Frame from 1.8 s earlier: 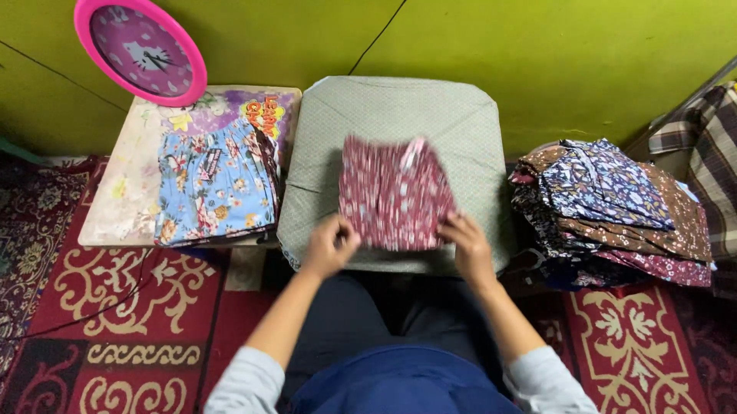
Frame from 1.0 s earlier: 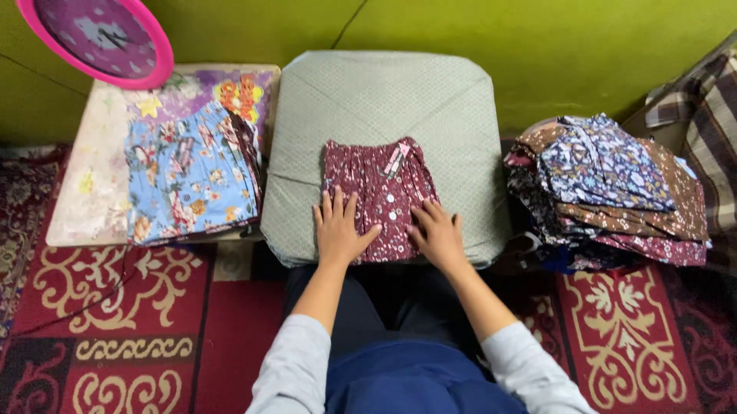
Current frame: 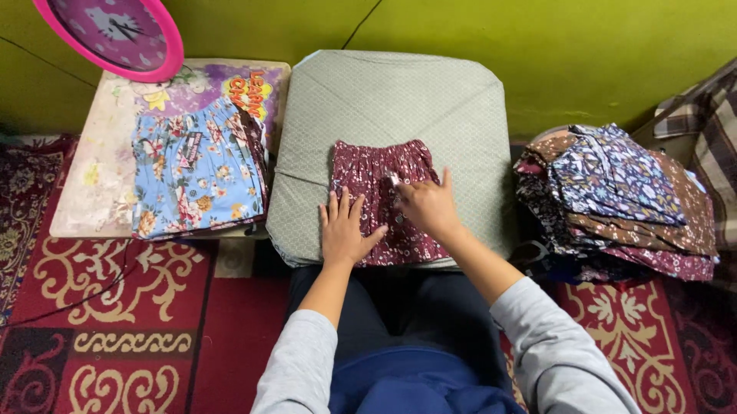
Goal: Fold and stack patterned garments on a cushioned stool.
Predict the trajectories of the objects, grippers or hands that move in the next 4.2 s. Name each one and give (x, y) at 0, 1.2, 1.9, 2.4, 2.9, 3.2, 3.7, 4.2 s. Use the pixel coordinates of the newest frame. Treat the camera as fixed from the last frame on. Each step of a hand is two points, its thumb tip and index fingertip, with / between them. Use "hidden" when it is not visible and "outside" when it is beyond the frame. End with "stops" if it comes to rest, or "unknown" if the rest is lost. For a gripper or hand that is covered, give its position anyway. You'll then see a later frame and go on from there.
maroon patterned shorts: (387, 204) (386, 205) (388, 200) (387, 206) (387, 206) (387, 205) (387, 204) (363, 200)
left hand: (386, 231)/(362, 196) (391, 199)/(361, 166) (389, 200)/(365, 167) (377, 246)/(337, 214) (364, 231)/(337, 213) (354, 223)/(341, 190) (351, 217)/(348, 190) (329, 210)/(325, 181)
right hand: (400, 206)/(402, 187) (399, 189)/(417, 164) (407, 180)/(416, 157) (425, 243)/(443, 214) (429, 232)/(438, 207) (430, 216)/(431, 195) (430, 214)/(427, 190) (413, 210)/(406, 186)

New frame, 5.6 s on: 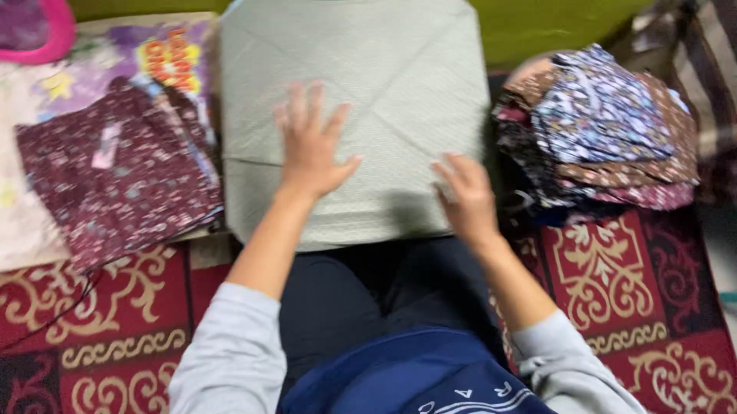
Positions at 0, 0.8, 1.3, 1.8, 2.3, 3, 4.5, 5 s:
navy floral shorts: (600, 110) (526, 104) (383, 152) (369, 193) (366, 185) (371, 200) (368, 137) (372, 170)
left hand: (355, 159)/(348, 107) (448, 120)/(468, 118) (262, 179)/(279, 189) (288, 248)/(284, 243) (277, 207)/(278, 188) (283, 220)/(277, 215) (271, 214)/(272, 206) (315, 198)/(320, 194)
right hand: (437, 184)/(432, 165) (543, 150)/(545, 136) (462, 155)/(470, 141) (439, 209)/(442, 203) (447, 173)/(448, 167) (460, 158)/(456, 133) (489, 182)/(483, 173) (465, 166)/(464, 161)

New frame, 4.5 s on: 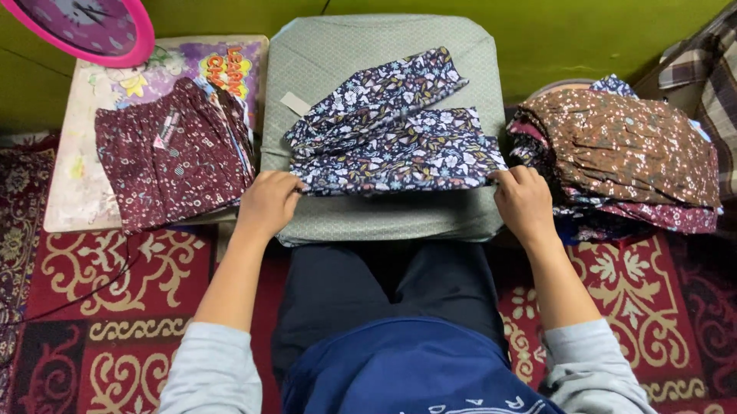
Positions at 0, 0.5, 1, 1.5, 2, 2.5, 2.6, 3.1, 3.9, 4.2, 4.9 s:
navy floral shorts: (389, 138) (391, 168) (382, 159) (369, 160) (369, 162) (369, 164) (369, 165) (370, 166) (365, 165) (364, 162) (379, 187)
left hand: (296, 197)/(297, 190) (335, 186)/(340, 184) (326, 158)/(319, 134) (340, 202)/(324, 169) (342, 207)/(325, 172) (342, 210)/(327, 174) (342, 208)/(327, 173) (343, 209)/(326, 172) (343, 209)/(325, 176) (343, 208)/(323, 176) (311, 188)/(300, 178)
right hand: (500, 186)/(494, 177) (478, 170)/(478, 166) (459, 127)/(457, 125) (359, 230)/(362, 188) (357, 218)/(366, 177) (431, 144)/(432, 132) (423, 151)/(425, 141) (429, 92)/(435, 90) (403, 83)/(408, 69) (422, 72)/(427, 57) (477, 182)/(480, 185)

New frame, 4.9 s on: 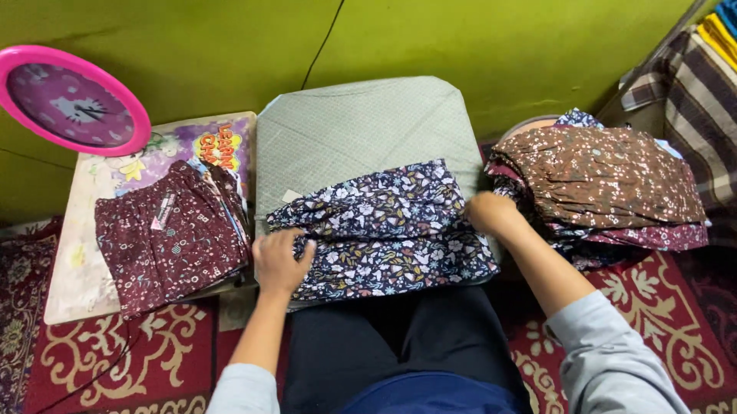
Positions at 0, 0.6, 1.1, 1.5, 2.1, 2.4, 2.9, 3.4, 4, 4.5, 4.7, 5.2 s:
navy floral shorts: (380, 232) (386, 237) (390, 239) (385, 221) (382, 209) (376, 210) (376, 214) (385, 221) (396, 234) (380, 117) (367, 184) (376, 203)
left hand: (314, 242)/(302, 234) (295, 245)/(298, 231) (298, 252)/(299, 247) (280, 213)/(280, 201) (338, 220)/(313, 195) (340, 218)/(313, 195) (342, 221)/(316, 197) (314, 213)/(293, 191) (297, 218)/(299, 209) (280, 181)/(283, 171) (315, 262)/(318, 259) (319, 296)/(320, 291)
right hand: (474, 216)/(478, 218) (458, 235)/(463, 227) (449, 206)/(450, 199) (466, 140)/(473, 133) (350, 219)/(350, 187) (399, 175)/(419, 154) (375, 156)/(373, 138) (410, 141)/(406, 138) (451, 182)/(444, 174) (494, 110)/(503, 108) (481, 215)/(480, 210) (509, 248)/(507, 247)

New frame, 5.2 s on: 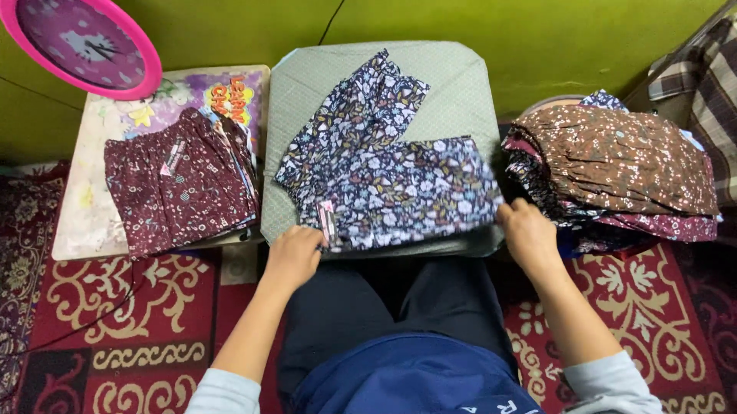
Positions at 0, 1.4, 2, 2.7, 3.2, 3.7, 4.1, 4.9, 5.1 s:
navy floral shorts: (380, 167) (379, 180) (380, 182) (404, 184) (401, 180) (391, 181) (403, 196) (398, 96) (407, 51)
left hand: (317, 253)/(318, 247) (355, 227)/(341, 196) (351, 223)/(338, 194) (345, 189)/(323, 161) (348, 192)/(322, 159) (348, 190)/(320, 158) (325, 180)/(304, 155) (288, 109)/(291, 80) (281, 98)/(298, 67)
right hand: (507, 222)/(505, 221) (435, 172)/(443, 150) (428, 130)/(427, 128) (350, 186)/(354, 153) (372, 156)/(387, 117) (389, 116)/(385, 93) (438, 123)/(440, 120) (506, 76)/(507, 63) (532, 48)/(535, 42)

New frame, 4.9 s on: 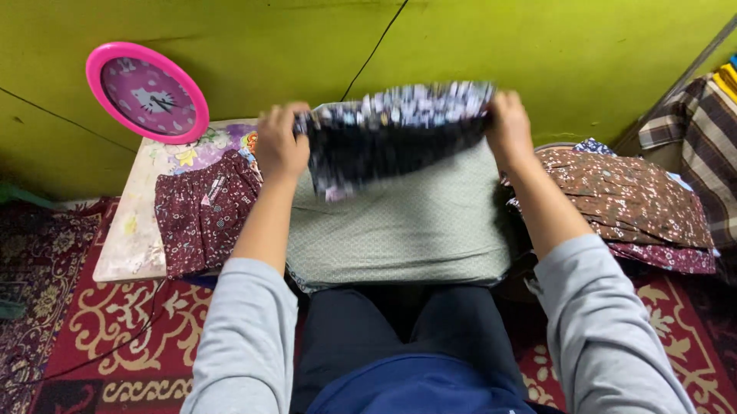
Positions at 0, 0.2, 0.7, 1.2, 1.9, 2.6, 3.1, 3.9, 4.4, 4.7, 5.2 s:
navy floral shorts: (395, 130) (403, 93) (377, 175) (380, 206) (378, 207) (377, 208) (388, 214) (398, 215) (397, 212) (398, 216) (405, 236)
left hand: (299, 137)/(304, 113) (294, 128)/(310, 103) (319, 240)/(328, 236) (341, 257)/(341, 242) (356, 250)/(336, 222) (355, 249)/(342, 224) (354, 249)/(345, 235) (350, 227)/(327, 197) (351, 230)/(326, 197) (350, 222)/(322, 192) (333, 225)/(325, 202)
right hand: (489, 118)/(489, 107) (509, 94)/(511, 90) (486, 222)/(480, 215) (462, 244)/(460, 225) (424, 236)/(445, 202) (429, 173)/(424, 169) (451, 187)/(452, 188) (423, 182)/(429, 158) (380, 177)/(380, 151) (417, 146)/(395, 133) (453, 218)/(458, 198)

